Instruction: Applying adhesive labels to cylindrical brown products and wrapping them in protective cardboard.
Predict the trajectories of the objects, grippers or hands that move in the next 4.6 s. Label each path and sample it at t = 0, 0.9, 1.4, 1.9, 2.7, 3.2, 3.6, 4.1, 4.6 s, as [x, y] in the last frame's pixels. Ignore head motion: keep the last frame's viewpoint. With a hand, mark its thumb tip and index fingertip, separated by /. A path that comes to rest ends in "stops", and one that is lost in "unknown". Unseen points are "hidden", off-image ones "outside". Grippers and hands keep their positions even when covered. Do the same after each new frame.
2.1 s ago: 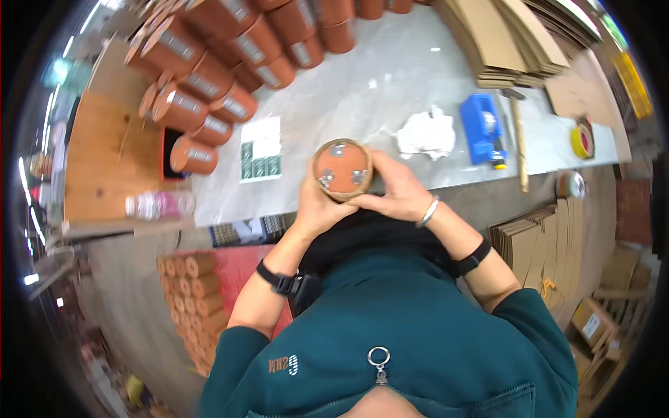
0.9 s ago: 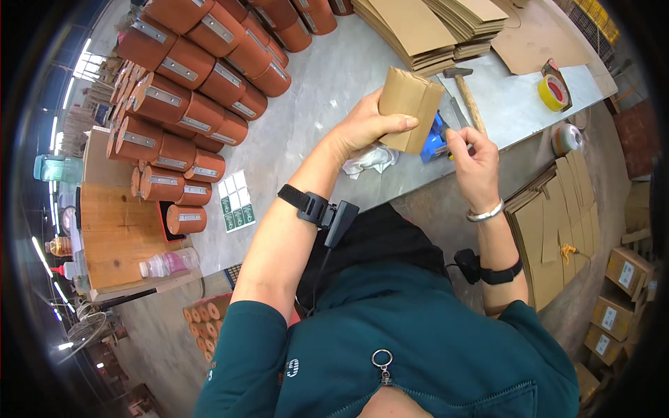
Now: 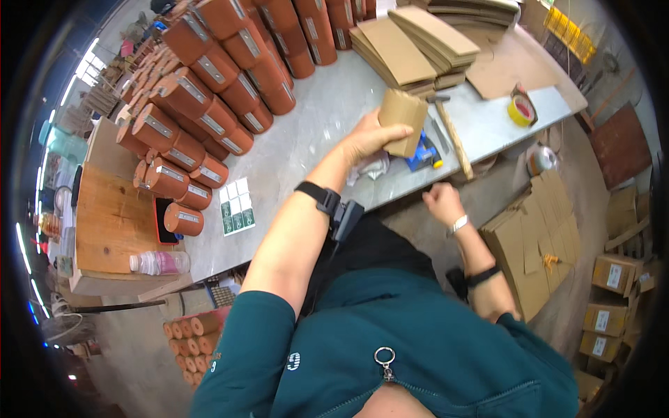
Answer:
cardboard-wrapped brown cylinder: [401, 122] [368, 167] [328, 189] [220, 267] [248, 365] [273, 390] [281, 410] [273, 413] [263, 416]
left hand: [412, 131]/[406, 109] [395, 173]/[385, 143] [351, 178]/[355, 152] [263, 232]/[277, 193] [249, 368]/[253, 350] [269, 399]/[269, 386] outside/[280, 407] outside/[283, 412] [228, 293]/[228, 286]
right hand: [422, 189]/[431, 196] [389, 160]/[406, 167] [357, 173]/[384, 160] [293, 232]/[281, 170] [301, 211]/[290, 196] [299, 203]/[297, 197] [300, 196]/[301, 191] [307, 211]/[305, 206] [369, 167]/[371, 150]

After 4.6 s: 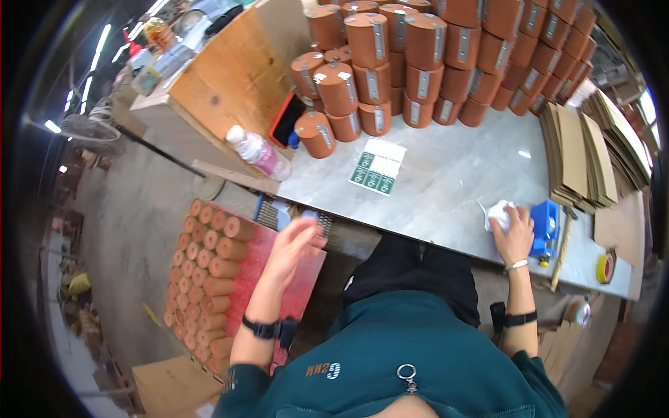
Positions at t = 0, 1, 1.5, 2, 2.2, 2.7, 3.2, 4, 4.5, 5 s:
brown cylinder with metal strips: [316, 134] [435, 204] [453, 203] [454, 203] [453, 204] [453, 204] [454, 202] [453, 202] [442, 187] [430, 181]
white wiping cloth: [499, 215] [494, 216] [438, 258] [470, 228] [466, 235] [458, 246] [448, 258] [488, 233] [481, 233] [428, 223]
left hand: [307, 230]/[308, 222] [437, 226]/[428, 179] [454, 223]/[450, 178] [451, 226]/[448, 183] [451, 226]/[447, 184] [449, 228]/[446, 185] [451, 226]/[441, 187] [452, 224]/[446, 189] [446, 179]/[443, 169] [407, 158]/[443, 170]
right hand: [497, 222]/[508, 210] [490, 219]/[493, 210] [448, 256]/[439, 240] [471, 230]/[471, 184] [465, 237]/[473, 189] unknown

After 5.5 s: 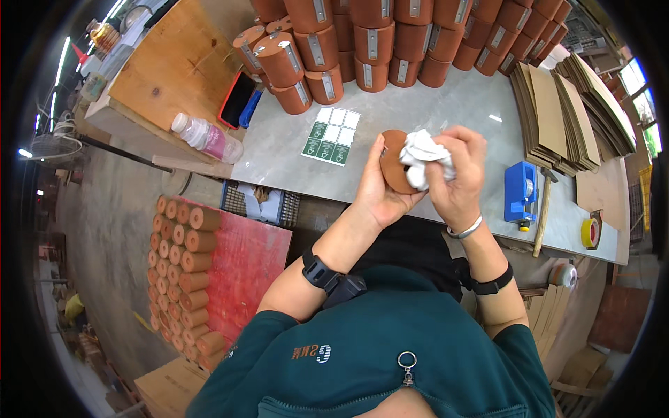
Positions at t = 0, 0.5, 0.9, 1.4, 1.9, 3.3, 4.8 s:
brown cylinder with metal strips: [398, 162] [407, 167] [399, 158] [410, 190] [392, 169] [393, 183] [393, 176]
white wiping cloth: [424, 158] [438, 144] [410, 200] [421, 173] [436, 199] [407, 189] [472, 158]
left hand: [378, 134]/[414, 139] [382, 144]/[412, 148] [372, 132]/[406, 143] [397, 144]/[427, 152] [357, 143]/[404, 151] [368, 154]/[410, 164] [367, 154]/[397, 156]
right hand: [438, 156]/[436, 140] [437, 155]/[436, 132] [424, 212]/[409, 199] [428, 165]/[421, 148] [437, 205]/[448, 190] [413, 193]/[414, 174] [419, 176]/[409, 171]

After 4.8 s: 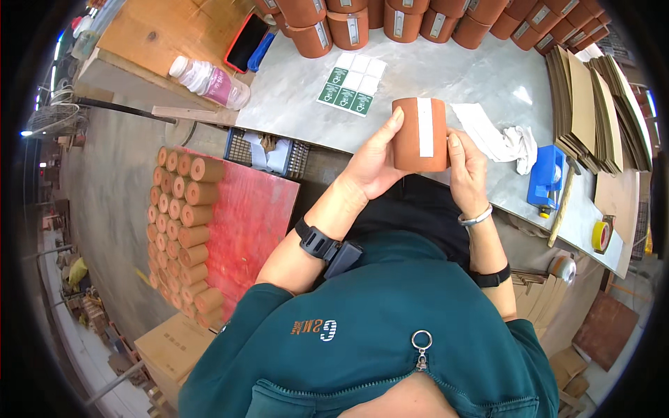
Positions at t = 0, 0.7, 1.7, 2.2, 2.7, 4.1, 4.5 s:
brown cylinder with metal strips: [420, 135] [429, 151] [429, 119] [442, 116] stops
sheet of green labels: [351, 84] [351, 84] [351, 84] [357, 86] [370, 92] [388, 150] [314, 79]
green adhesive label: [338, 76] [338, 76] [338, 76] [338, 76] [352, 85] [382, 133] [463, 74]
left hand: [395, 106]/[427, 113] [411, 119]/[429, 120] [399, 91]/[416, 97] [347, 93]/[320, 79] [362, 102]/[361, 94] [383, 147]/[386, 133] [303, 86]/[285, 76]
right hand: [449, 138]/[437, 131] [457, 138]/[448, 129] [431, 131]/[442, 111] [439, 146]/[457, 113] [467, 145]/[479, 128] [411, 120]/[412, 118] [475, 86]/[470, 80]

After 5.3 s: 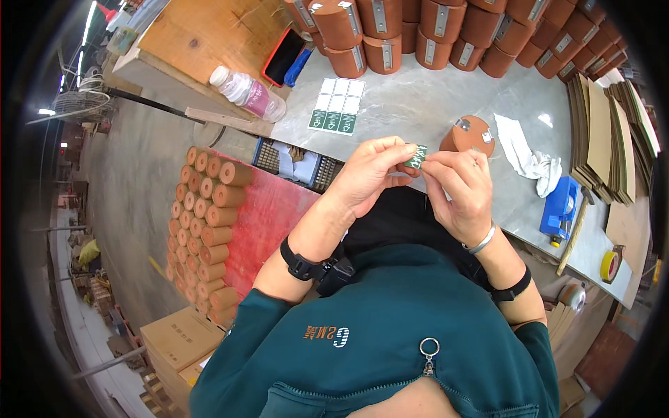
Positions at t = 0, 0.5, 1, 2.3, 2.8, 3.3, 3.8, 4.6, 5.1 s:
brown cylinder with metal strips: [467, 140] [467, 140] [465, 138] [462, 163] [462, 164] [462, 166] [467, 165] [485, 202] [412, 175]
green adhesive label: [415, 157] [455, 172] [505, 176] [470, 167] [472, 167] [471, 169] [468, 164] [476, 194] [396, 169]
brown cardboard strip: hidden hidden hidden hidden hidden hidden hidden [614, 136] [601, 129]
left hand: [412, 142]/[414, 155] [453, 177]/[446, 181] [475, 164]/[456, 110] [461, 138]/[466, 132] [460, 137]/[467, 135] [469, 149]/[466, 137] [465, 141]/[475, 140] [478, 196]/[495, 190] [397, 171]/[421, 165]
right hand: [427, 175]/[427, 164] [457, 177]/[464, 184] [507, 180]/[510, 187] [480, 159]/[480, 174] [479, 160]/[481, 177] [479, 161]/[480, 177] [480, 163]/[491, 163] [569, 150]/[576, 150] [585, 153]/[609, 163]

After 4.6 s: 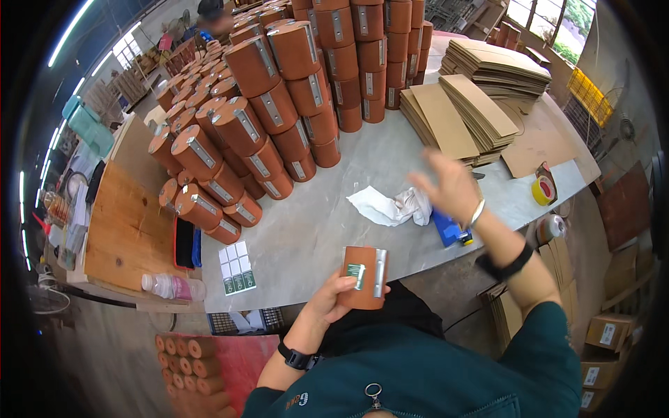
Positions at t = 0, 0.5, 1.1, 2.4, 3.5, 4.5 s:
brown cylinder with metal strips: [363, 278] [304, 294] [311, 285] [325, 262] [322, 258] [325, 267]
green adhesive label: [355, 276] [294, 295] [307, 284] hidden hidden hidden
brown cardboard strip: [444, 120] [443, 117] [318, 259] [315, 270] [301, 255] [302, 256]
left hand: [352, 280]/[375, 257] [291, 299]/[313, 279] [306, 285]/[319, 270] [325, 260]/[311, 239] [324, 263]/[313, 251] [321, 246]/[323, 246]
right hand: [411, 177]/[423, 166] [445, 149]/[472, 131] [367, 314]/[355, 280] [377, 288]/[357, 279] [325, 250]/[330, 241] [324, 276]/[313, 254]

